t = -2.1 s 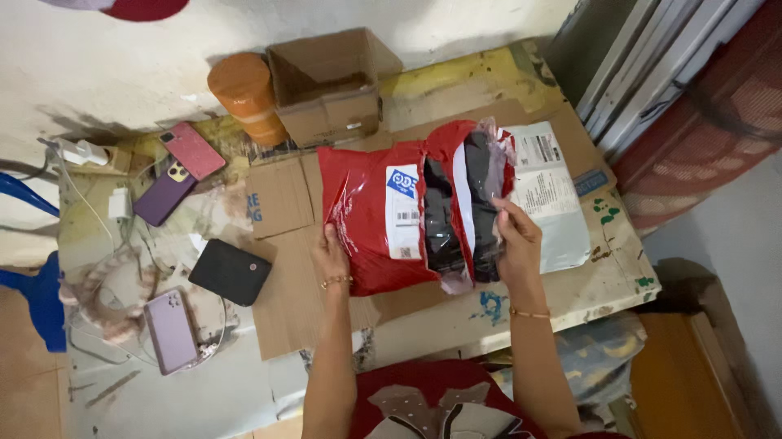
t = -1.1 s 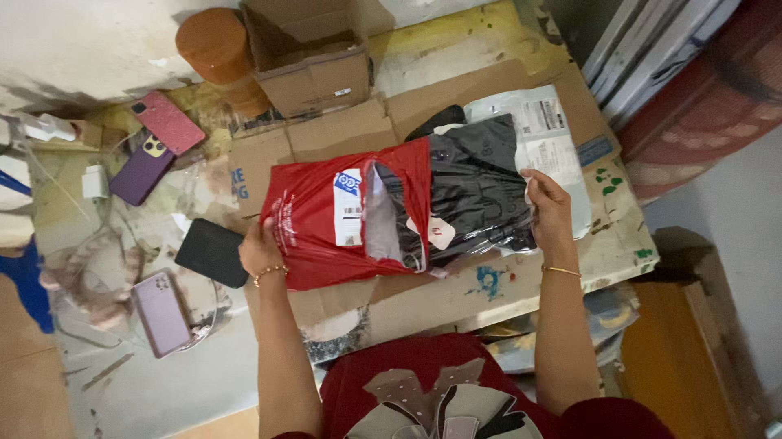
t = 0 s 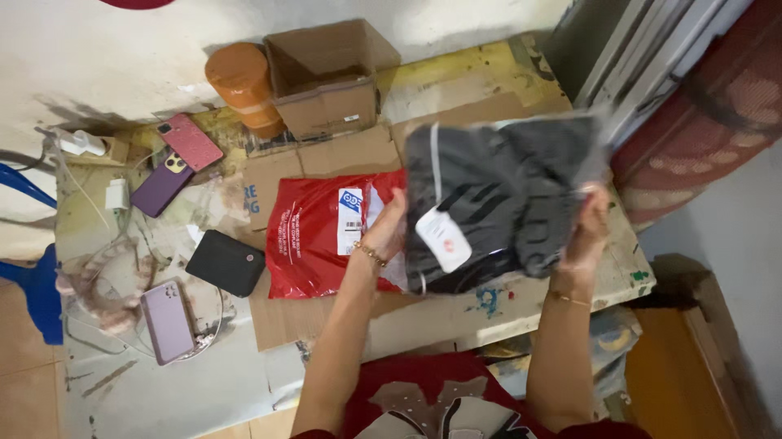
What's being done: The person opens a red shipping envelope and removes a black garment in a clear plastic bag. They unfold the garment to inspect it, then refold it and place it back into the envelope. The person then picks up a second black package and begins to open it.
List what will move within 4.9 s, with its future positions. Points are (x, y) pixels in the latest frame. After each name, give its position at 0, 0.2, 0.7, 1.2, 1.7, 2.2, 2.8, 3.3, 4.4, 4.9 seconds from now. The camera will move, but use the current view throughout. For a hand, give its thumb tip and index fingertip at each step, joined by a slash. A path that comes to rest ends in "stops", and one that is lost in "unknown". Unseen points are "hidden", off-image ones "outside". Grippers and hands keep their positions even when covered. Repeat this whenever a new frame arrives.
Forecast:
black garment with white piping: (495, 201) (461, 200) (431, 182) (402, 182) (380, 208) (418, 204) (423, 204) (427, 207) (368, 218) (367, 217)
clear plastic garment bag: (499, 201) (463, 200) (431, 179) (402, 182) (382, 211) (418, 207) (423, 204) (427, 207) (368, 220) (367, 220)
left hand: (410, 204)/(397, 184) (400, 205)/(392, 180) (358, 197)/(353, 162) (310, 182)/(348, 187) (321, 208)/(327, 193) (312, 203)/(329, 172) (342, 212)/(329, 187) (352, 230)/(323, 173) (361, 229)/(351, 206) (384, 221)/(384, 208)
right hand: (591, 190)/(581, 191) (577, 201)/(562, 186) (542, 176)/(505, 158) (461, 228)/(433, 213) (478, 221)/(473, 193) (509, 185)/(494, 175) (517, 216)/(504, 191) (522, 210)/(510, 181) (415, 223)/(416, 204) (429, 238)/(422, 234)

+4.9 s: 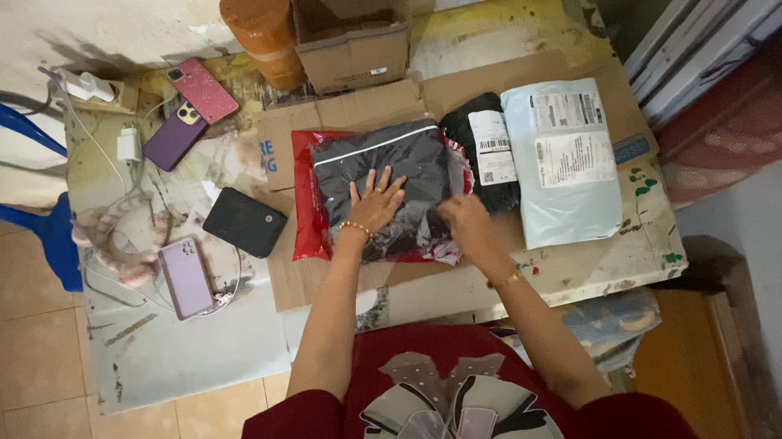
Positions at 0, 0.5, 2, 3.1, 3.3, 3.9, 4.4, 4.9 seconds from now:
black garment with white piping: (385, 189) (393, 198) (401, 185) (412, 197) (414, 203) (415, 213) (411, 211) (455, 239)
clear plastic garment bag: (385, 193) (394, 202) (407, 197) (420, 212) (422, 218) (422, 217) (415, 214) (405, 222)
left hand: (404, 195)/(404, 180) (416, 226)/(404, 185) (427, 210)/(424, 201) (351, 208)/(326, 203) (354, 219)/(315, 197) (337, 214)/(330, 217) (328, 210)/(326, 216) (317, 198)/(301, 198)
right hand: (451, 215)/(444, 211) (478, 295)/(479, 289) (429, 256)/(412, 236) (439, 247)/(429, 246) (464, 265)/(457, 254) (440, 253)/(454, 253) (440, 242)/(436, 235) (509, 254)/(502, 223)

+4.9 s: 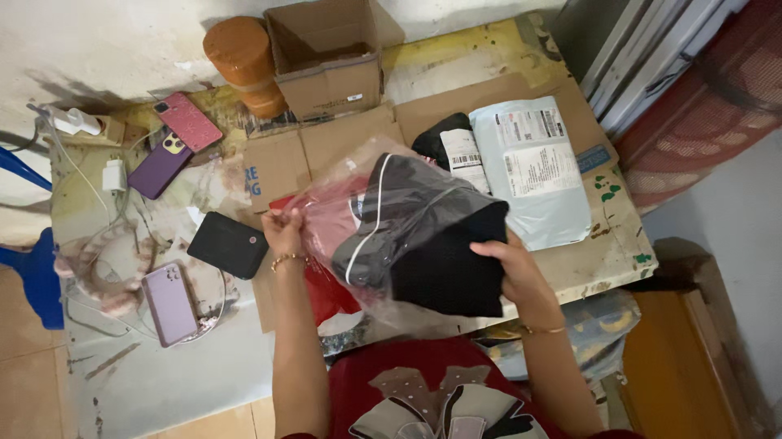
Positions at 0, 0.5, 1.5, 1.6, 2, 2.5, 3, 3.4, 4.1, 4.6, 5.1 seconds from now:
black garment with white piping: (428, 238) (518, 229) (402, 210) (404, 210) (404, 210) (403, 217) (401, 217) (405, 208) (413, 205) (438, 213) (423, 170)
clear plastic garment bag: (385, 232) (344, 208) (304, 206) stops
left hand: (299, 211)/(283, 212) (252, 220)/(235, 222) (332, 218)/(311, 202) (353, 205)/(330, 189) (376, 211)/(349, 194) (385, 228)/(378, 186) (405, 228)/(409, 185) (431, 228)/(434, 195) (462, 241)/(483, 215) (433, 166)/(404, 115) (383, 103)/(369, 79)
right hand: (477, 248)/(471, 221) (568, 230)/(567, 204) (409, 284)/(397, 252) (406, 275)/(398, 253) (392, 241)/(396, 216) (403, 220)/(423, 168) (442, 218)/(448, 178) (468, 223)/(478, 179) (536, 221)/(510, 180) (541, 203)/(522, 178) (544, 167)/(535, 168)

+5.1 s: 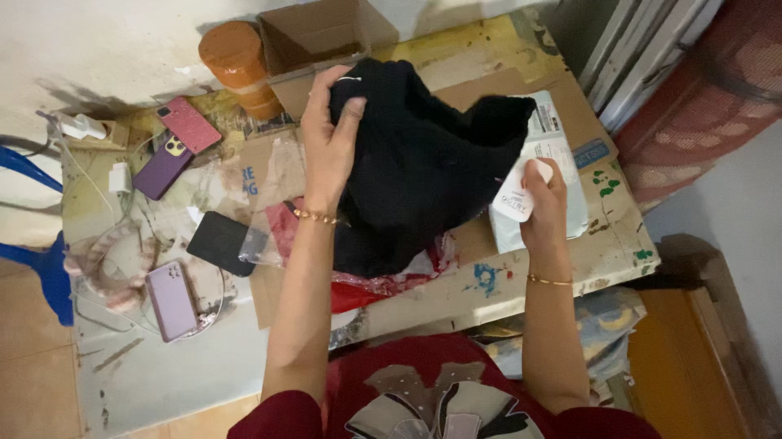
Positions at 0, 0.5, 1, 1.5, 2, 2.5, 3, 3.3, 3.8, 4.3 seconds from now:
black garment with white piping: (409, 165) (392, 170) (409, 110) (408, 137) (415, 156) (480, 195) (522, 194) (524, 189) (489, 179) (436, 190)
left hand: (364, 97)/(351, 74) (335, 102)/(329, 82) (278, 70)/(273, 42) (292, 94)/(287, 49) (358, 129)/(380, 79) (505, 256)/(540, 237) (574, 188)/(579, 145) (370, 212)/(333, 206) (272, 189)/(252, 165) (307, 153)/(296, 132)
right hand: (533, 161)/(524, 162) (482, 151)/(484, 132) outside/(583, 6) (599, 18)/(588, 13) (599, 64)/(577, 58) (608, 235)/(606, 207) (664, 202)/(709, 157) (729, 133)/outside (718, 95)/(740, 62) (575, 133)/(595, 105)

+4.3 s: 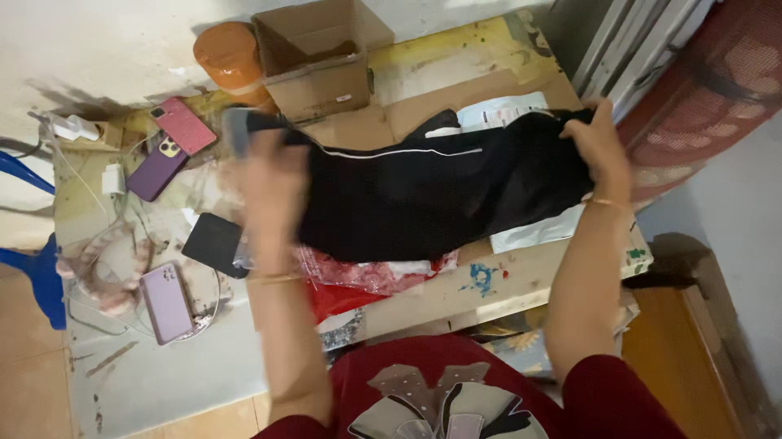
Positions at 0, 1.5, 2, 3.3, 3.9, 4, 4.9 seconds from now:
black garment with white piping: (428, 189) (402, 216) (404, 220) (442, 219) (456, 214) (461, 213) (452, 209)
left hand: (297, 154)/(285, 132) (319, 221)/(319, 214) (326, 221)/(322, 203) (385, 218)/(376, 184) (410, 222)/(388, 208) (416, 223)/(396, 209) (451, 218)/(431, 209)
right hand: (566, 130)/(585, 103) (369, 255)/(381, 213) (381, 251)/(368, 222) (436, 239)/(419, 224) (513, 213)/(519, 195) (519, 214)/(528, 198) (455, 228)/(473, 175)

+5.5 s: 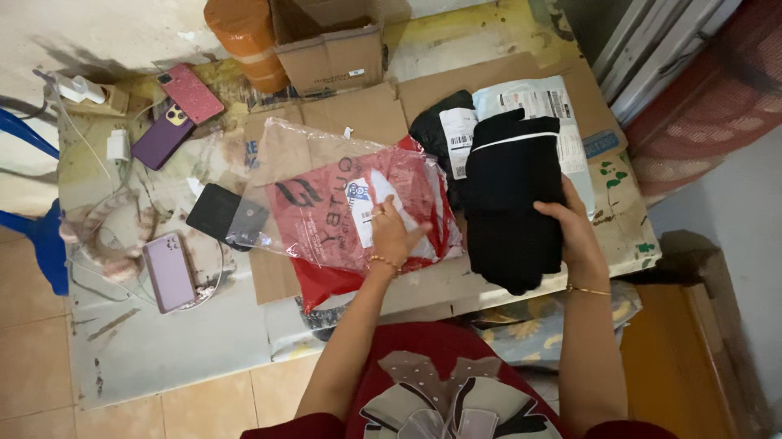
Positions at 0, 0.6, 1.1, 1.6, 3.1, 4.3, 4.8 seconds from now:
black garment with white piping: (513, 201) (442, 231) (439, 208) (439, 200) (415, 175) (419, 171) (414, 168)
clear plastic garment bag: (332, 198) (321, 160) (354, 84) (371, 88) (423, 116) (421, 181) (420, 180)
left hand: (421, 225)/(388, 197) (364, 189)/(368, 173) (412, 188)/(414, 178) (401, 195)/(352, 180) (380, 183)/(412, 171) (376, 256)/(349, 244) (407, 210)/(388, 179)
right hand: (537, 208)/(542, 169) (453, 242)/(438, 209) (458, 211)/(496, 152) (462, 201)/(469, 169) (453, 145)/(451, 137) (446, 222)/(445, 214) (435, 215)/(439, 184)

